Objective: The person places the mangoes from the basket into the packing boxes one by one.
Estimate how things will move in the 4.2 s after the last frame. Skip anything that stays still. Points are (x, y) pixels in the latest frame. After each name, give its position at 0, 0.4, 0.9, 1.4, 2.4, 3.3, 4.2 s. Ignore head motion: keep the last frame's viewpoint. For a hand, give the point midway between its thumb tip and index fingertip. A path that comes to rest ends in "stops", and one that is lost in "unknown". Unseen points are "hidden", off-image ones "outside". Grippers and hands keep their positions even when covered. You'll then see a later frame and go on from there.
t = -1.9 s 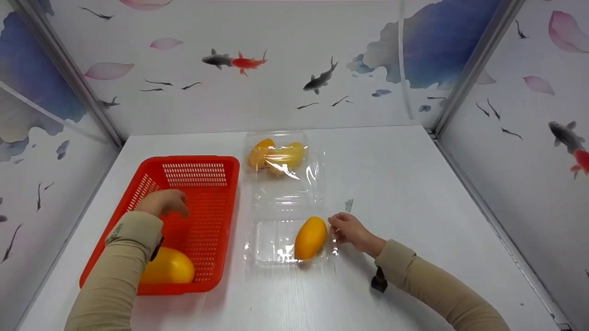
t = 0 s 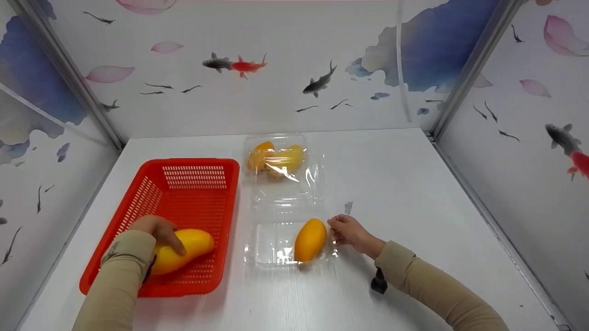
large yellow mango: (179, 250) (179, 224) (198, 197) (239, 189) (280, 226) (277, 237) (279, 237)
left hand: (186, 239) (188, 219) (205, 194) (246, 188) (287, 223) (284, 232) (264, 218)

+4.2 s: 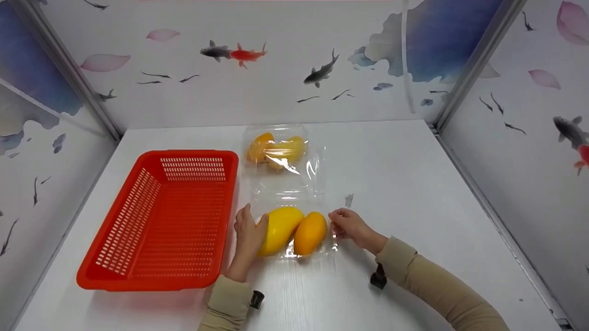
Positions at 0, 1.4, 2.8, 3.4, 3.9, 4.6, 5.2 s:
large yellow mango: (279, 230) (281, 232) (281, 232) (281, 232) (281, 232) (281, 232) (286, 215)
clear plastic clamshell box: (290, 227) (293, 226) (294, 226) (295, 225) (296, 228) (295, 228) (298, 211)
small orange mango: (310, 234) (310, 234) (310, 234) (310, 234) (310, 234) (310, 234) (317, 214)
left hand: (263, 211) (257, 215) (256, 215) (252, 214) (257, 219) (257, 220) (262, 214)
right hand: (333, 217) (336, 181) (340, 180) (342, 201) (343, 223) (341, 237) (343, 219)

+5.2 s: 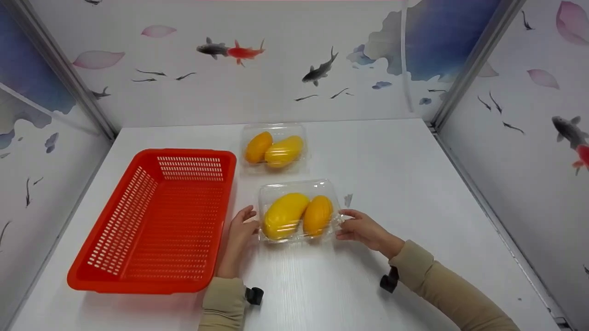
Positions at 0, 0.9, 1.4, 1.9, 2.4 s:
large yellow mango: (285, 215) (286, 207) (286, 207) (284, 205) (271, 194)
clear plastic clamshell box: (297, 211) (298, 204) (298, 204) (296, 202) (283, 192)
small orange mango: (318, 215) (318, 208) (317, 208) (315, 205) (302, 195)
left hand: (261, 215) (271, 220) (270, 222) (266, 218) (251, 207)
right hand: (342, 219) (341, 217) (341, 216) (338, 214) (324, 202)

